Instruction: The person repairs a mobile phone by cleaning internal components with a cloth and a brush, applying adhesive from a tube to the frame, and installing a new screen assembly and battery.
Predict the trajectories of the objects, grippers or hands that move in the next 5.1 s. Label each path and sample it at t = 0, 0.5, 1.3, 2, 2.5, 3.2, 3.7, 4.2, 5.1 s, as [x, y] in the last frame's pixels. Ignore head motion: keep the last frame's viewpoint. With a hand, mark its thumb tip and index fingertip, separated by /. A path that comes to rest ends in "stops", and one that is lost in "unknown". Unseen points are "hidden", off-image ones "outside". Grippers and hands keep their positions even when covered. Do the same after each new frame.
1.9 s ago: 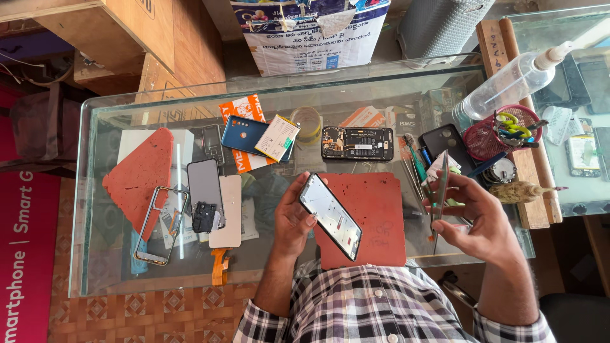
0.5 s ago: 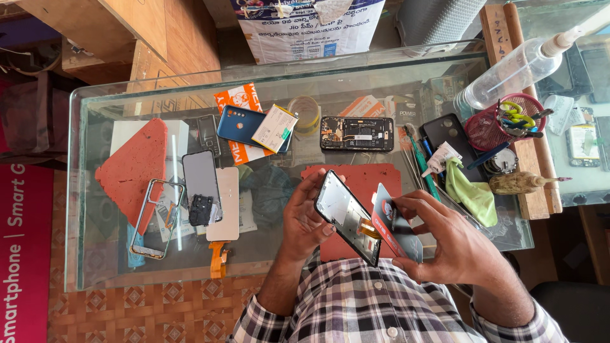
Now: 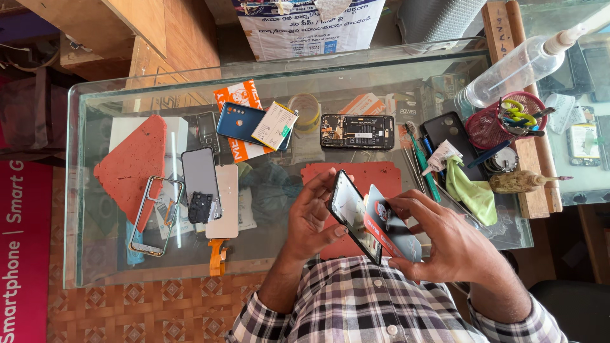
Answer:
black phone mid-frame with silver inner plate: [354, 217] [358, 219] [359, 214] [369, 215] stops
replacement screen with black and red printed film: [391, 225] [388, 222] [384, 213] [391, 200] [389, 201] [394, 200] [393, 199] [382, 207] [376, 208]
left hand: [346, 227]/[331, 171] [349, 226]/[336, 173] [347, 219]/[334, 169] [359, 219]/[345, 170] [362, 219]/[346, 171] stops
right hand: [392, 264]/[388, 201] [388, 259]/[388, 196] [387, 246]/[395, 175] [390, 226]/[405, 162] [388, 230]/[401, 165] [389, 228]/[399, 164] [390, 229]/[397, 164] [384, 237]/[381, 168] [377, 242]/[372, 174]

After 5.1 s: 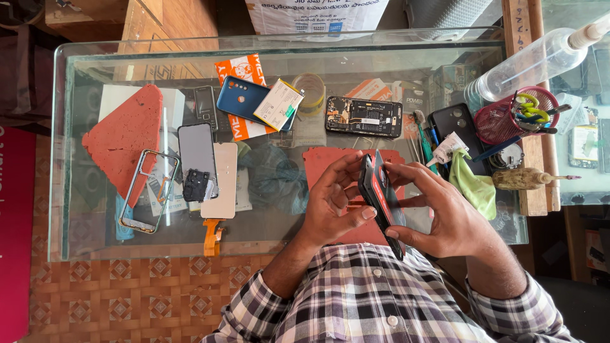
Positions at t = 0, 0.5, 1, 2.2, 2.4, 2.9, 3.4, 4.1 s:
black phone mid-frame with silver inner plate: [379, 206] [382, 200] [389, 197] [396, 196] [392, 198] [389, 202] stops
replacement screen with black and red printed film: [387, 198] [387, 196] [399, 189] [410, 187] [399, 195] [395, 200] stops
left hand: [371, 211]/[360, 155] [377, 194]/[362, 147] [394, 186]/[369, 141] [409, 189]/[384, 144] [399, 209]/[386, 138] [391, 224]/[387, 153] stops
right hand: [386, 233]/[385, 162] [390, 223]/[386, 159] [406, 209]/[397, 156] [417, 212]/[399, 157] [403, 229]/[404, 163] [392, 242]/[400, 175] stops

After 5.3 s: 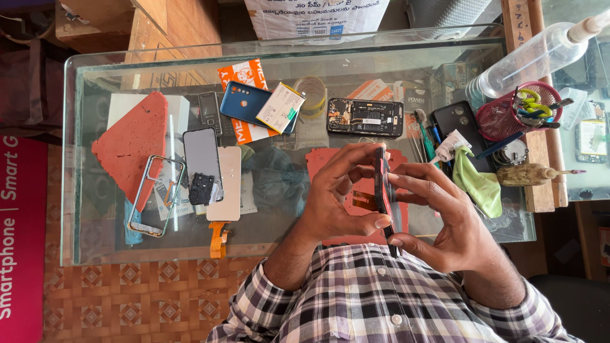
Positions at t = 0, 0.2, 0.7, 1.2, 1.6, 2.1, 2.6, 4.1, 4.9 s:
black phone mid-frame with silver inner plate: [383, 201] [383, 201] [386, 201] [382, 168] [402, 162] [384, 193] [385, 194] [388, 190] [405, 205]
replacement screen with black and red printed film: [388, 200] [388, 200] [392, 199] [384, 165] hidden hidden hidden hidden [409, 197]
left hand: [386, 220]/[378, 151] [386, 221]/[378, 150] [389, 216]/[383, 146] [336, 146]/[352, 153] [333, 157]/[379, 174] [355, 166]/[395, 173] [369, 178]/[394, 173] [377, 178]/[400, 167] [382, 204]/[410, 202]
right hand: [389, 243]/[390, 176] [390, 244]/[389, 177] [391, 241]/[389, 175] [417, 209]/[409, 163] [426, 171]/[437, 159] [406, 182]/[407, 166] [400, 174]/[407, 171] [404, 172]/[412, 172] [420, 201]/[422, 179]

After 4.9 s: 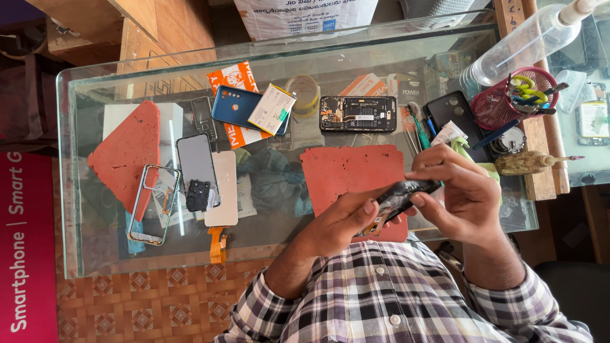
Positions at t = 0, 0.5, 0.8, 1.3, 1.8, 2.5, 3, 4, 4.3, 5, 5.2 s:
black phone mid-frame with silver inner plate: [396, 202] [405, 209] [408, 211] [380, 214] [399, 208] [384, 222] [393, 224] [381, 201] [383, 205] hidden hidden
replacement screen with black and red printed film: [400, 193] [405, 206] [408, 207] [402, 204] [397, 201] [385, 208] [389, 204] [380, 180] [381, 183] [377, 189] [376, 191]
left hand: [373, 202]/[403, 197] [388, 223]/[411, 193] [388, 223]/[414, 196] [360, 186]/[388, 196] [358, 220]/[355, 195] [337, 219]/[356, 213] [340, 222]/[354, 219] [350, 200]/[326, 150] [344, 204]/[323, 153] [338, 209]/[318, 154] [337, 202]/[313, 150]
right hand: [410, 197]/[412, 175] [419, 207]/[421, 190] [422, 209]/[424, 193] [393, 207]/[388, 189] [433, 201]/[444, 198] [400, 223]/[411, 208] [485, 156]/[429, 162] [440, 184]/[418, 175] [479, 179]/[431, 172] [439, 208]/[416, 185] [432, 218]/[418, 187]

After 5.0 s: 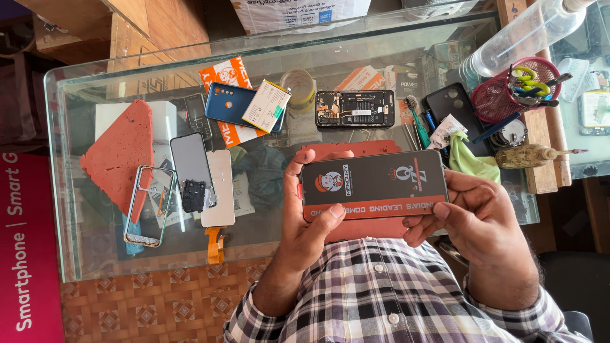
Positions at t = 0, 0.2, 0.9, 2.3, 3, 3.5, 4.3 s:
black phone mid-frame with silver inner plate: hidden hidden [385, 218] [358, 173] [360, 177] [363, 177] [351, 178]
replacement screen with black and red printed film: [375, 186] [373, 189] [385, 214] hidden hidden hidden hidden
left hand: [335, 207]/[313, 152] [334, 201]/[308, 148] [336, 231]/[338, 209] [328, 193]/[337, 175] [340, 201]/[333, 183] stops
right hand: [438, 204]/[414, 181] [431, 214]/[416, 183] [444, 230]/[442, 182] [385, 185]/[386, 184] [410, 178]/[407, 171] [401, 180]/[398, 169] [357, 192]/[351, 175]

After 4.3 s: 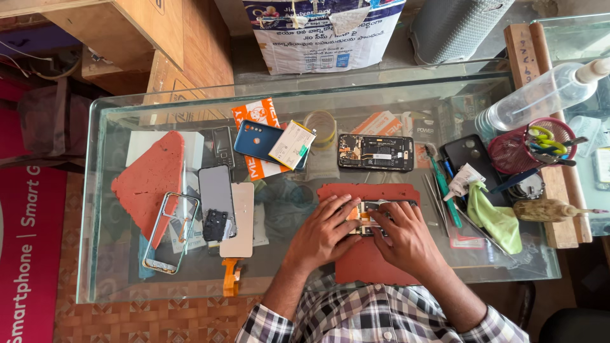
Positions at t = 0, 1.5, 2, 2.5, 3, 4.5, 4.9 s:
left hand: [361, 237]/[358, 220] [365, 236]/[357, 212] [363, 238]/[360, 214] [362, 237]/[360, 211] [363, 240]/[359, 216] [368, 213]/[367, 214] [361, 230]/[358, 205]
right hand: [376, 231]/[372, 214] [368, 222]/[364, 210] [370, 222]/[367, 211] [369, 222]/[367, 211] [367, 225]/[366, 212] [375, 227]/[376, 210] [377, 228]/[371, 215]

